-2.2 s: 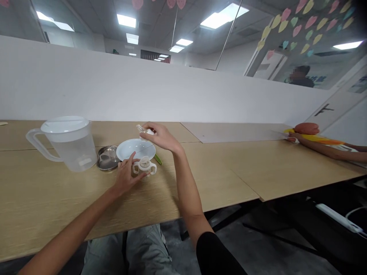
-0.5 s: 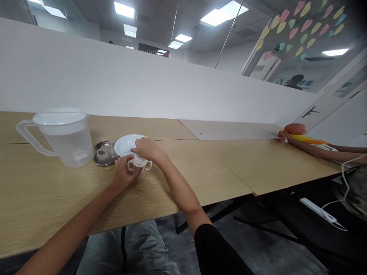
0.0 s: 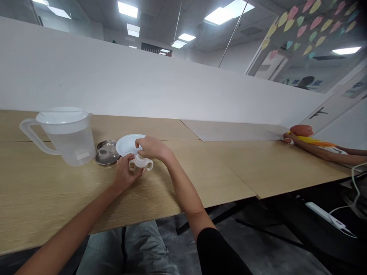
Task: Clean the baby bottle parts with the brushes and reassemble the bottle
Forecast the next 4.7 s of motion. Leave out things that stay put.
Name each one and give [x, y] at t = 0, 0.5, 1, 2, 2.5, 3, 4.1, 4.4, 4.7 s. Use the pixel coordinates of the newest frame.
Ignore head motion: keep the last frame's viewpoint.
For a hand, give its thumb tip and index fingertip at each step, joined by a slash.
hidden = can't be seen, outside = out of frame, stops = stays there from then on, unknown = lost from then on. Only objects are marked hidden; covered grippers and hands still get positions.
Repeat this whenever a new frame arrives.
left hand: [141, 168]/[135, 157] [142, 168]/[137, 156] [142, 168]/[137, 154] [142, 169]/[135, 151] [115, 155]/[114, 156] [114, 156]/[113, 147] stops
right hand: [142, 150]/[138, 148] [139, 162]/[133, 147] [135, 157]/[136, 149] [138, 165]/[135, 146] [136, 158]/[138, 142] [135, 155]/[139, 141] stops

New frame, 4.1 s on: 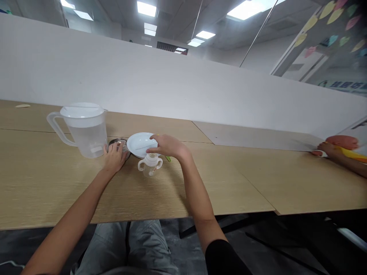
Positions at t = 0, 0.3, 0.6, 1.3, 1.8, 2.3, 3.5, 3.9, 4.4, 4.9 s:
clear dome bottle cap: [115, 146] [116, 145] [116, 145] [117, 139] [141, 139] [152, 151] stops
left hand: [126, 151]/[124, 143] [125, 151]/[123, 143] [124, 151]/[123, 143] [119, 145]/[113, 134] [135, 156]/[124, 138] [151, 167]/[144, 146] [152, 166]/[148, 149] [152, 166]/[150, 153] [148, 165]/[145, 147] [152, 167]/[146, 148]
right hand: [146, 151]/[150, 140] [147, 151]/[150, 140] [148, 150]/[150, 140] [144, 148]/[142, 133] [141, 146]/[133, 129] [153, 156]/[149, 148] [155, 159]/[149, 149] [155, 159]/[148, 149] [157, 136]/[159, 133] [150, 160]/[146, 148]

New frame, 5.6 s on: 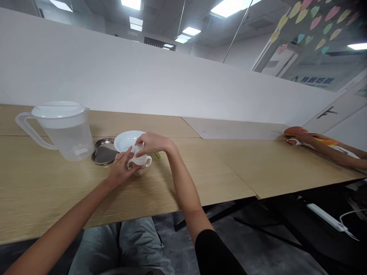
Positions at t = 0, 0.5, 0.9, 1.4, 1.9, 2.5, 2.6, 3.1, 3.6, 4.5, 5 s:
white bottle screw collar: [139, 157] [139, 157] [139, 157] [139, 157] [140, 159] [141, 157] [141, 156] [142, 154] [145, 136] [134, 143] [143, 136]
clear silicone bottle nipple: [140, 152] [140, 152] [140, 152] [140, 152] hidden hidden hidden [144, 150] [148, 132] [136, 140] [146, 134]
clear dome bottle cap: [138, 149] [150, 127] hidden hidden hidden hidden hidden hidden hidden hidden hidden
left hand: [140, 166]/[133, 146] [140, 165]/[136, 151] [140, 165]/[136, 152] [140, 166]/[136, 152] [140, 166]/[137, 152] [142, 165]/[137, 151] [142, 165]/[137, 150] [141, 165]/[137, 149] [141, 165]/[137, 148] [127, 155]/[133, 149] [127, 154]/[131, 150]
right hand: [138, 157]/[137, 150] [144, 133]/[143, 125] [139, 144]/[141, 145] [139, 136]/[143, 140] [134, 157]/[138, 150] [135, 150]/[140, 147] [139, 149]/[143, 148] [149, 146]/[142, 150] [151, 129]/[146, 129] [136, 136]/[137, 138] [147, 131]/[147, 133]

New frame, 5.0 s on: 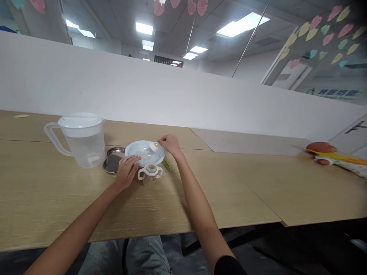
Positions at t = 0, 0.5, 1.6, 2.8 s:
white bottle screw collar: [154, 147] [152, 147] [131, 157] [135, 156]
clear silicone bottle nipple: [156, 144] [154, 144] [134, 154] hidden
left hand: [138, 163]/[142, 160] [139, 159]/[141, 160] [137, 161]/[132, 150] [137, 160]/[133, 151]
right hand: [158, 141]/[158, 144] [157, 140]/[157, 143] [135, 156]/[134, 156] [154, 156]/[151, 153]

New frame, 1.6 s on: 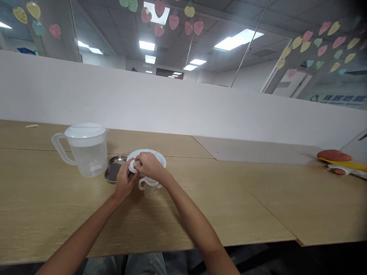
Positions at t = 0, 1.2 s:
right hand: [137, 165]/[136, 165] [156, 165]/[153, 162]

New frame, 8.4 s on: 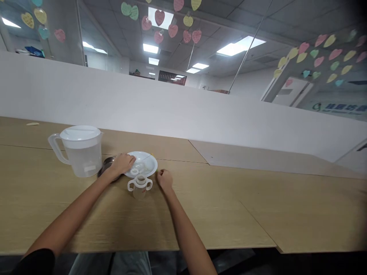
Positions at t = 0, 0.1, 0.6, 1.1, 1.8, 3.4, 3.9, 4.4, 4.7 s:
clear silicone bottle nipple: hidden hidden hidden [143, 143] [148, 142] [136, 139] [136, 142] [139, 137] [137, 137]
yellow sponge brush with green handle: [161, 173] [159, 173] [164, 165] [161, 153] [155, 156] [148, 158] [154, 154] [150, 155] [142, 160]
left hand: [135, 159]/[134, 163] [138, 160]/[135, 164] [139, 157]/[136, 162] [146, 148]/[141, 145] [146, 144]/[146, 146] [134, 141]/[133, 142] [134, 143]/[133, 146] [136, 140]/[137, 140] [135, 141]/[135, 139]
right hand: [159, 172]/[159, 172] [157, 173]/[158, 173] [166, 171]/[164, 170] [163, 166]/[161, 164] [159, 169]/[158, 165] [155, 171]/[153, 167] [157, 169]/[156, 164] [155, 170]/[153, 165] [152, 173]/[148, 166]

